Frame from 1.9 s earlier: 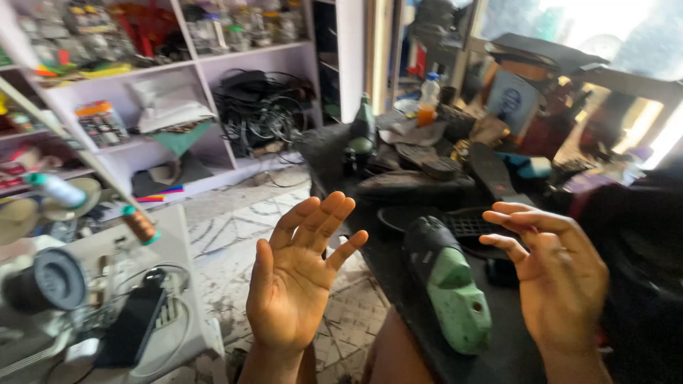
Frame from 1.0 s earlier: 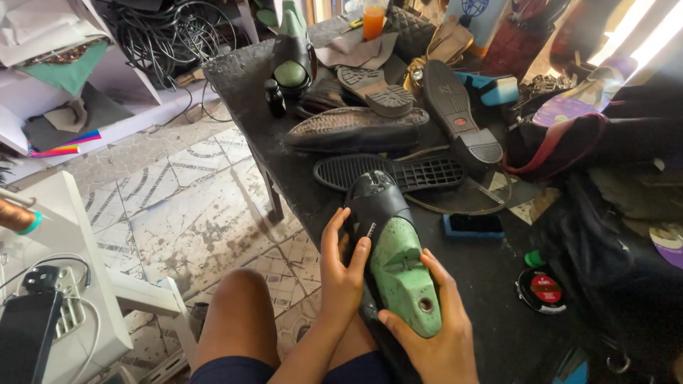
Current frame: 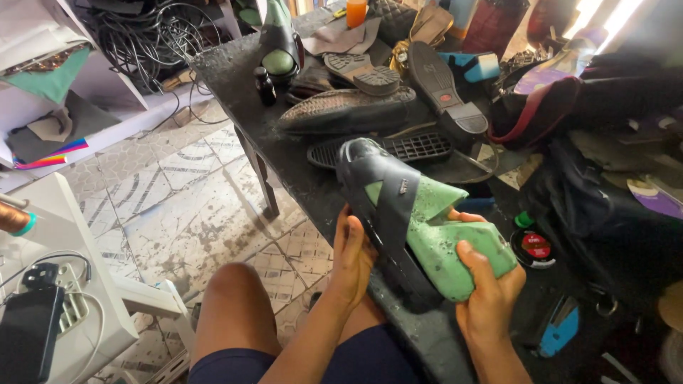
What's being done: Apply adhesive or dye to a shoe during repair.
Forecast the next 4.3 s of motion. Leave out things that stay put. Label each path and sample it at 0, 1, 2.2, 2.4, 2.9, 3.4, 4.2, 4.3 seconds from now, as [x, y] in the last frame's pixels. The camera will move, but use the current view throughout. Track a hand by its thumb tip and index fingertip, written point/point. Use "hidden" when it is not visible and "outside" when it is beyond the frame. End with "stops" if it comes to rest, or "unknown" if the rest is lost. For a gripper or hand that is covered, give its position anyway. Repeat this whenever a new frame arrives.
black sandal on green shoe last: [414, 222] [335, 267] [348, 272] [352, 267] [353, 263] [351, 260] [350, 239] [353, 240]
left hand: [351, 219]/[358, 197] [230, 219]/[287, 200] [261, 237]/[292, 223] [256, 238]/[283, 224] [260, 239]/[282, 224] [258, 235]/[287, 223] [246, 185]/[286, 154] [265, 174]/[298, 154]
right hand: [462, 246]/[464, 219] [386, 305]/[394, 258] [382, 305]/[385, 250] [390, 276]/[410, 244] [401, 272]/[410, 230] [389, 281]/[397, 236] [387, 276]/[401, 232] [386, 280]/[395, 233]

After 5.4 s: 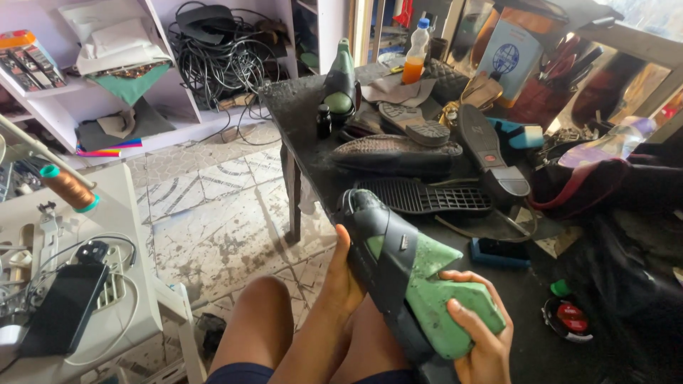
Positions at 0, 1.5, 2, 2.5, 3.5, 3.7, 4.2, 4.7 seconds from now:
black sandal on green shoe last: [411, 277] [449, 270] [447, 272] [443, 277] [441, 270] [433, 269] [430, 268] [429, 277]
small black dye bottle: [323, 124] [323, 124] [323, 124] [323, 124] [323, 124] [323, 124] [325, 120] [377, 194]
black bottle cap: [323, 110] [323, 110] [323, 110] [323, 110] [323, 110] [323, 110] [325, 111] [376, 184]
left hand: [337, 227]/[380, 227] [454, 329]/[394, 235] [453, 334]/[388, 240] [418, 290]/[363, 218] [415, 274]/[383, 231] [332, 208]/[340, 202] [331, 126]/[309, 98] [397, 209]/[388, 193]
right hand: [452, 303]/[457, 274] [510, 301]/[495, 281] [508, 298]/[493, 285] [510, 297]/[493, 278] [503, 277]/[508, 262] [499, 278]/[502, 265] [501, 278]/[503, 268] [512, 278]/[509, 273]

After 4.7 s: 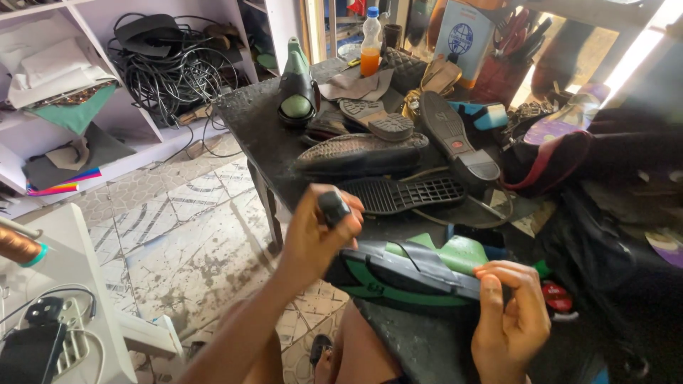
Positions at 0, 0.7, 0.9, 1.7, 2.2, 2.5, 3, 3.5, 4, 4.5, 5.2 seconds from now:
small black dye bottle: [332, 211] outside outside outside outside outside outside [444, 381] [464, 382] outside [524, 379]
black bottle cap: [329, 201] outside outside [546, 296] [515, 281] stops
wire dauber applicator: hidden hidden hidden hidden hidden hidden hidden hidden [484, 381] [538, 380] [569, 376]
left hand: [359, 221]/[347, 204] outside outside outside outside/[475, 375] outside/[461, 361] outside/[453, 352] [437, 383]/[451, 346] outside/[464, 345] outside/[498, 351] outside/[513, 349]
right hand: [487, 277]/[483, 272] [394, 372]/[436, 380] outside [536, 312]/[535, 275] [516, 295]/[509, 270] [531, 312]/[534, 296] outside outside/[459, 380] outside/[495, 379] [556, 380]/[559, 374] [605, 374]/[607, 371]

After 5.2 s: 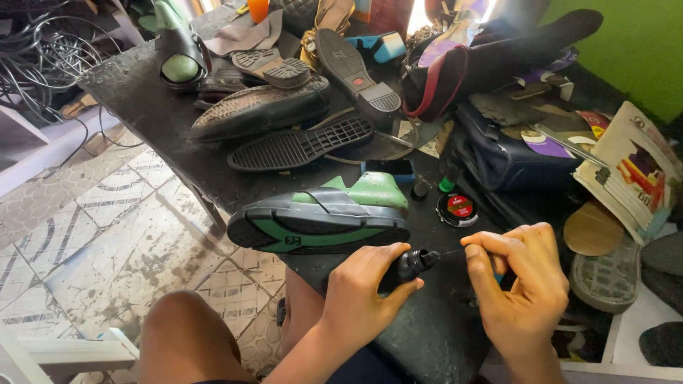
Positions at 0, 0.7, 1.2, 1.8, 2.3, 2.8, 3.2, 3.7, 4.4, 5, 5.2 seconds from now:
small black dye bottle: [406, 267] [407, 264] [406, 265] [411, 264] [413, 264] [411, 265] [411, 262] [431, 262] [459, 248] [454, 253] [454, 253]
wire dauber applicator: [445, 254] [442, 252] [446, 250] [448, 248] [445, 246] [454, 238] [455, 240] [491, 229] [510, 221] [485, 218] [464, 214]
left hand: [419, 284]/[407, 246] [429, 284]/[410, 245] [428, 285]/[410, 244] [430, 283]/[412, 243] [425, 279]/[409, 242] [426, 279]/[408, 243] [432, 278]/[410, 243] [451, 278]/[432, 243] [470, 266]/[458, 230] [462, 288]/[434, 231] [408, 292]/[395, 257]
right hand: [472, 244]/[472, 240] [465, 248]/[465, 242] [476, 244]/[476, 238] [474, 240]/[472, 235] [462, 239]/[462, 235] [482, 229]/[478, 226] [486, 232]/[482, 228] [533, 224]/[526, 218] [550, 219]/[545, 216] [522, 214]/[519, 210] [502, 209]/[500, 205]

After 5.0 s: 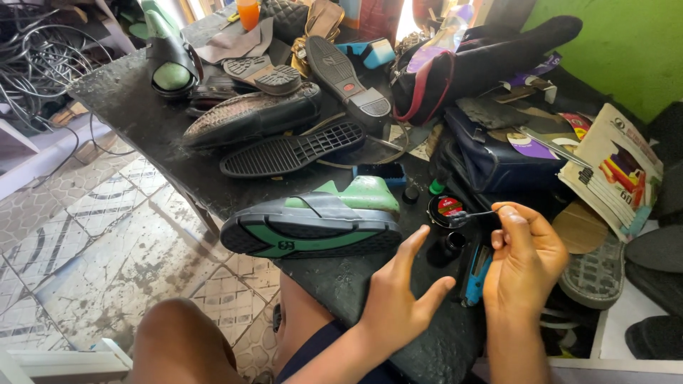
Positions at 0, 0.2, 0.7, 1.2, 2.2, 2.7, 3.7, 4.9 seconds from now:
black sandal on green shoe last: [312, 221] [312, 221] [312, 221] [303, 221] [267, 232] [275, 224] [275, 219] [280, 229]
wire dauber applicator: [473, 214] [452, 211] [377, 212] [358, 207] [350, 186] [346, 190] [318, 208] [313, 243]
left hand: [451, 283]/[423, 228] [399, 288]/[385, 254] [268, 257]/[214, 179] [268, 261]/[272, 201] [243, 276]/[209, 247] [256, 275]/[217, 254] [262, 281]/[232, 224] [267, 298]/[233, 245]
right hand: [508, 209]/[504, 206] [488, 206]/[486, 201] [404, 189]/[398, 193] [381, 180]/[378, 185] [383, 176]/[377, 176] [380, 182]/[374, 181] [342, 206]/[338, 204] [325, 259]/[325, 252]

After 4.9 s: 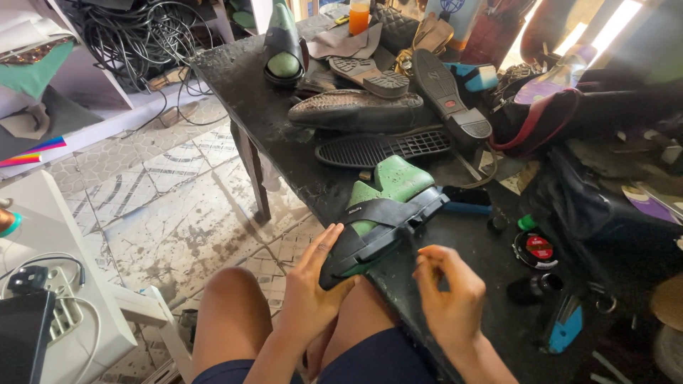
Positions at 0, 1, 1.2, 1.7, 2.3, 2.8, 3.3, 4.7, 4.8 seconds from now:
wire dauber applicator: [411, 241] [389, 250] [368, 263] [414, 231] [451, 213] [439, 226] [427, 232] [454, 212] [439, 223]
left hand: [359, 282]/[340, 225] [356, 280]/[330, 237] [354, 280]/[325, 244] [353, 284]/[332, 228] stops
right hand: [420, 259]/[422, 253] [402, 265]/[405, 258] [383, 278]/[385, 271] [425, 248]/[427, 243] [460, 230]/[462, 224] [451, 241]/[454, 234] [434, 250]/[437, 246] [457, 235]/[460, 231] [449, 239]/[453, 234]

